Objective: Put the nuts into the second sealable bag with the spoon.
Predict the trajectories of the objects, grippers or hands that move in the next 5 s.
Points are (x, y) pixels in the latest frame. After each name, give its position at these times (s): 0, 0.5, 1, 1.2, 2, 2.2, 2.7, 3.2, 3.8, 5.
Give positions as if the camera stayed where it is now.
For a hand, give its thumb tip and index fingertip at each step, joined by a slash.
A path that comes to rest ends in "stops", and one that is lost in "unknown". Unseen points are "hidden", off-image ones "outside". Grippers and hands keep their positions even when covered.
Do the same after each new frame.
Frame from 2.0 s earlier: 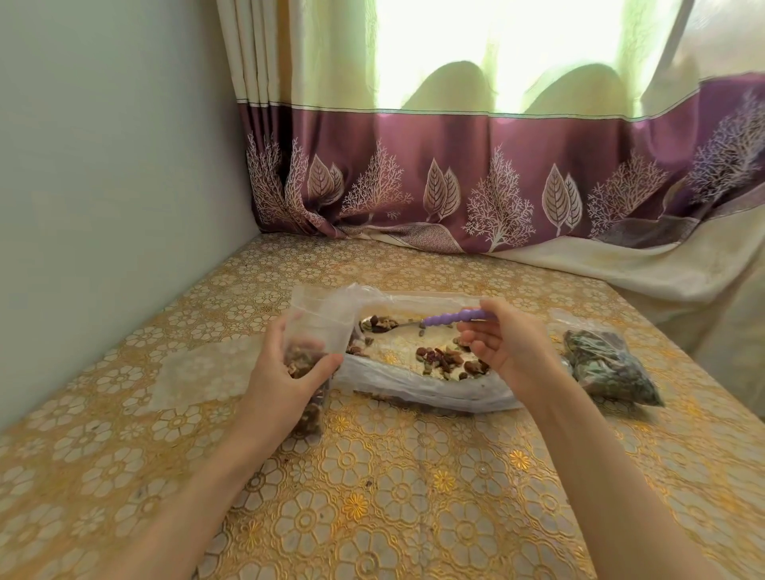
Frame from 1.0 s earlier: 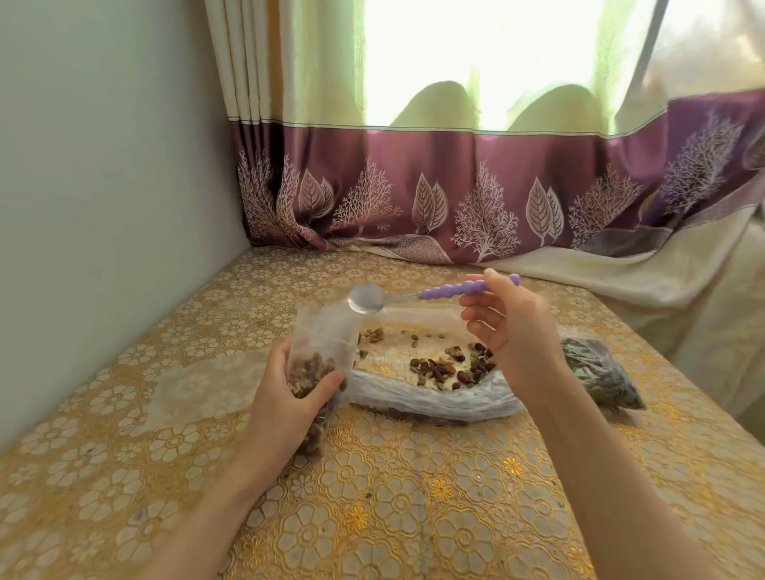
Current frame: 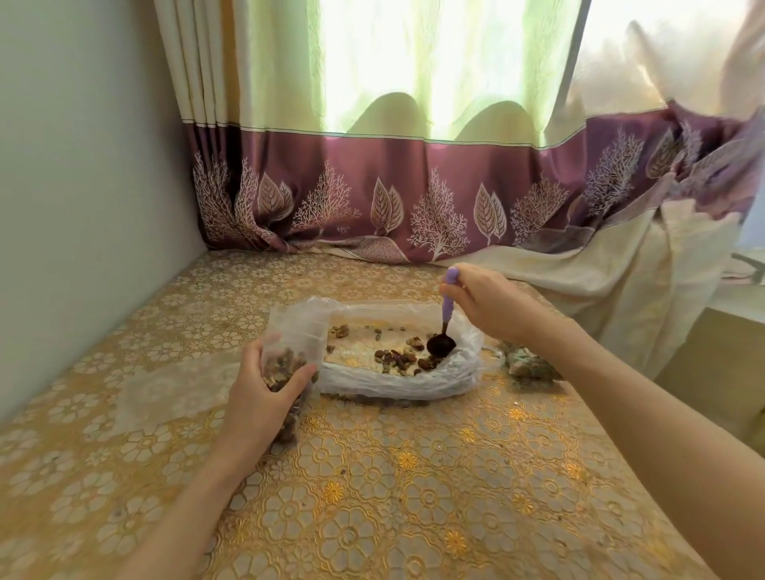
metal spoon with purple handle: (447, 313) (473, 318) (470, 334) (466, 326) (350, 274) (320, 264) (412, 259) (456, 305) (449, 341) (329, 271)
clear sealable bag of mixed nuts: (290, 372) (291, 369) (291, 369) (292, 369) (294, 374) (291, 376) (303, 374) stops
left hand: (317, 368)/(284, 333) (317, 367)/(282, 333) (316, 370)/(283, 333) (319, 369)/(284, 333) (320, 364)/(291, 333) (317, 360)/(287, 335) (329, 369)/(311, 347) (325, 363)/(314, 345) (324, 363)/(312, 343) (329, 366)/(302, 335)
right hand: (443, 280)/(446, 308) (478, 272)/(478, 296) (491, 295)/(484, 315) (494, 292)/(486, 309) (375, 224)/(365, 254) (330, 203)/(331, 243) (437, 208)/(427, 238) (478, 263)/(468, 287) (467, 301)/(464, 321) (340, 206)/(342, 244)

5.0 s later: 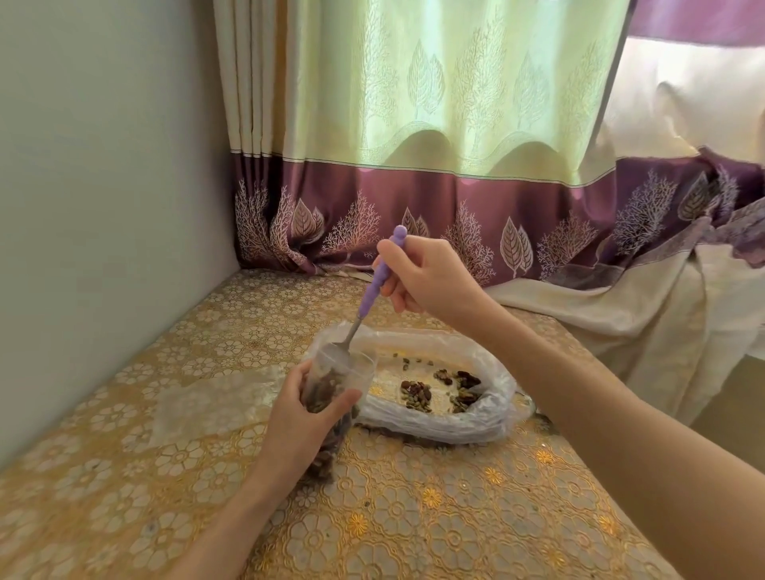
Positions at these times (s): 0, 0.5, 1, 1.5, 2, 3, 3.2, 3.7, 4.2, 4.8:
metal spoon with purple handle: (367, 303) (443, 297) (488, 354) (476, 371) (474, 380) (403, 308) (381, 308) (447, 299) (476, 358) (466, 385)
left hand: (360, 395)/(334, 362) (346, 381)/(337, 371) (340, 378)/(341, 378) (344, 379)/(336, 376) (346, 382)/(334, 375) (353, 386)/(337, 369) (355, 389)/(339, 372) (355, 391)/(330, 385) (355, 390)/(330, 384) (361, 407)/(343, 375)
right hand: (381, 242)/(381, 278) (475, 254)/(462, 283) (504, 302)/(496, 327) (487, 324)/(484, 350) (503, 346)/(495, 361) (435, 260)/(425, 286) (401, 254)/(395, 287) (486, 260)/(468, 286) (507, 320)/(494, 345) (498, 351)/(487, 371)

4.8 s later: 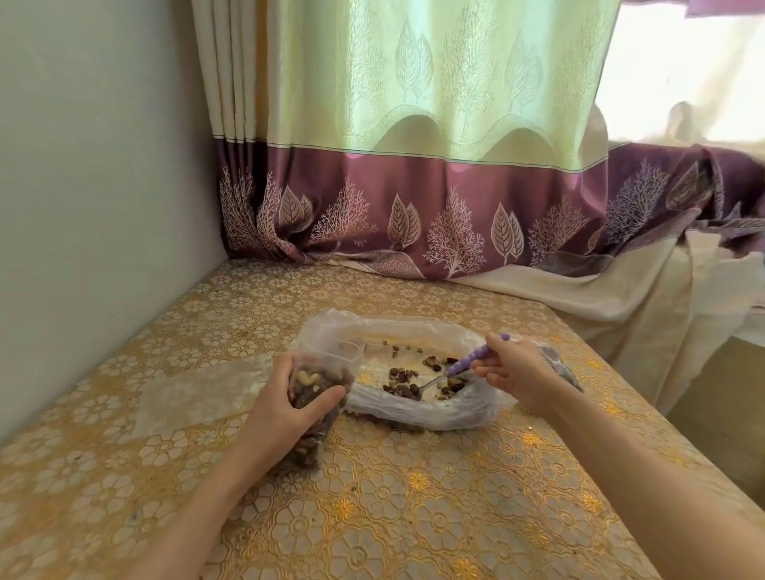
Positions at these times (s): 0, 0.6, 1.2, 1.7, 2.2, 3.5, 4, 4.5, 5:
metal spoon with purple handle: (453, 371) (434, 295) (408, 287) (472, 356) (463, 379) (415, 300) (414, 303) (458, 362) (426, 386)
left hand: (345, 393)/(327, 362) (345, 419)/(337, 360) (350, 423)/(340, 363) (340, 426)/(334, 375) (340, 417)/(336, 377) (343, 417)/(334, 374) (345, 417)/(335, 370) (343, 404)/(327, 365) (347, 402)/(328, 364)
right hand: (485, 336)/(474, 356) (476, 266)/(464, 284) (449, 254)/(431, 276) (505, 317)/(492, 341) (491, 339)/(477, 367) (465, 265)/(440, 291) (466, 274)/(442, 296) (494, 339)/(478, 356) (468, 357)/(449, 380)

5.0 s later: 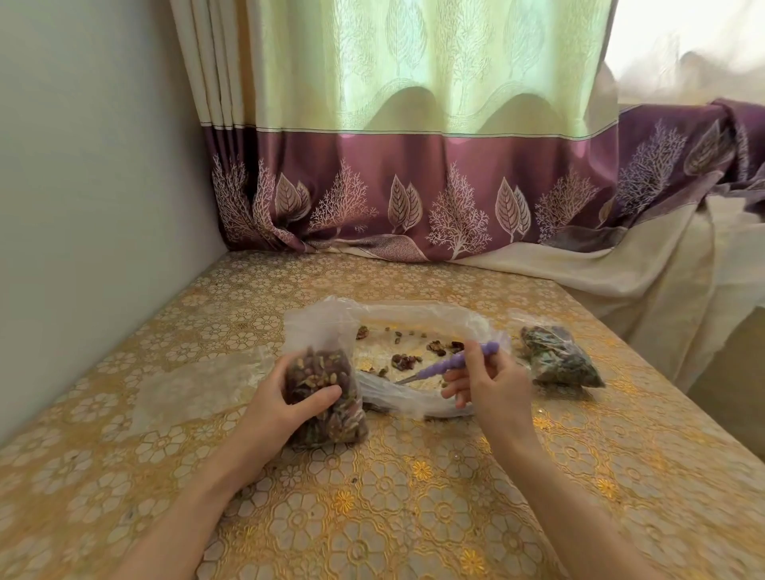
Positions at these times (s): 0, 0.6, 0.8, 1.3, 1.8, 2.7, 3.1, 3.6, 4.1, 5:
metal spoon with purple handle: (428, 372) (443, 346) (440, 309) (392, 300) (460, 305) (412, 369) (428, 361) (438, 303) (395, 298) (493, 349)
right hand: (470, 340)/(451, 364) (492, 322)/(465, 340) (493, 285)/(467, 304) (442, 268)/(420, 291) (510, 285)/(485, 300) (451, 345)/(428, 370) (473, 344)/(446, 363) (494, 284)/(464, 305) (441, 276)/(423, 294) (536, 319)/(515, 344)

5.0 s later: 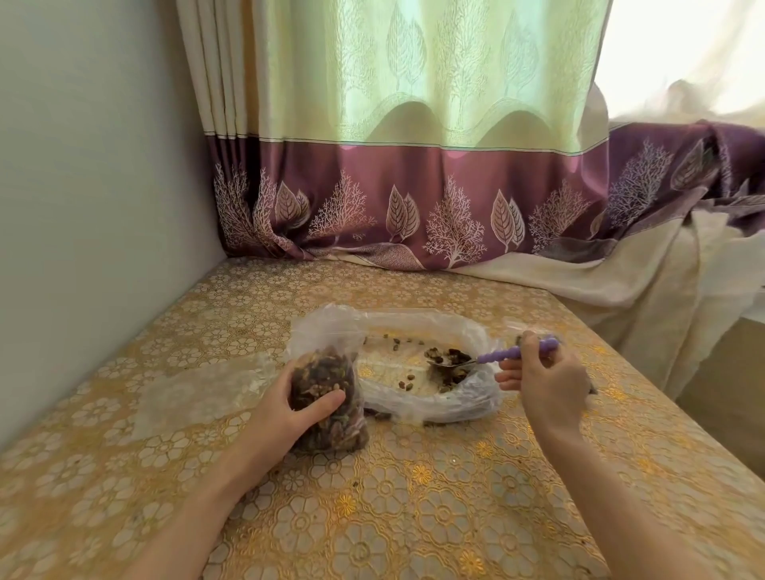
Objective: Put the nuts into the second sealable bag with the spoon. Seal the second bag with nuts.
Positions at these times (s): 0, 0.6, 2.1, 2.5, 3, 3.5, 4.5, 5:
metal spoon with purple handle: (490, 356) (491, 353) (409, 302) (401, 311) (462, 366) (457, 375) stops
clear sealable bag of mixed nuts: (327, 386) (328, 386) (329, 387) (326, 389) (340, 388) (364, 399) (391, 426) (400, 434)
left hand: (347, 398)/(328, 361) (345, 390)/(330, 365) (349, 402)/(331, 361) (349, 394)/(339, 360) (361, 408)/(349, 359) (398, 454)/(378, 381) (403, 410)/(410, 392) (382, 390)/(394, 382)
right hand: (532, 328)/(512, 352) (532, 325)/(517, 345) (461, 279)/(438, 298) (454, 304)/(437, 303) (499, 353)/(487, 366) (502, 343)/(502, 343) (406, 400)/(388, 400) (427, 390)/(400, 385)

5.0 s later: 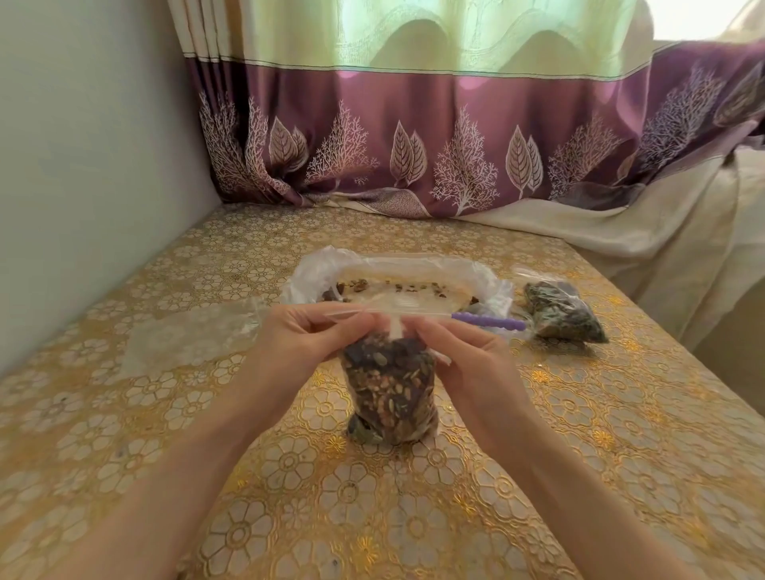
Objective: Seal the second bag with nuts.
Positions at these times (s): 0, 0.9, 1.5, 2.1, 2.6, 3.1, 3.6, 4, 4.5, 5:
left hand: (370, 328)/(386, 322) (348, 314)/(374, 314) (361, 309)/(370, 317) (373, 321)/(377, 321) (371, 324)/(385, 317) (382, 326)/(396, 319) (394, 329)/(405, 322) (392, 332)/(395, 320) (360, 319)/(362, 319) (381, 373)/(375, 322)
right hand: (420, 329)/(393, 325) (440, 320)/(417, 317) (428, 317)/(416, 321) (416, 320)/(420, 328) (409, 321)/(403, 317) (405, 325)/(402, 324) (393, 326)/(392, 323) (398, 329)/(395, 323) (437, 314)/(439, 315) (454, 307)/(454, 303)

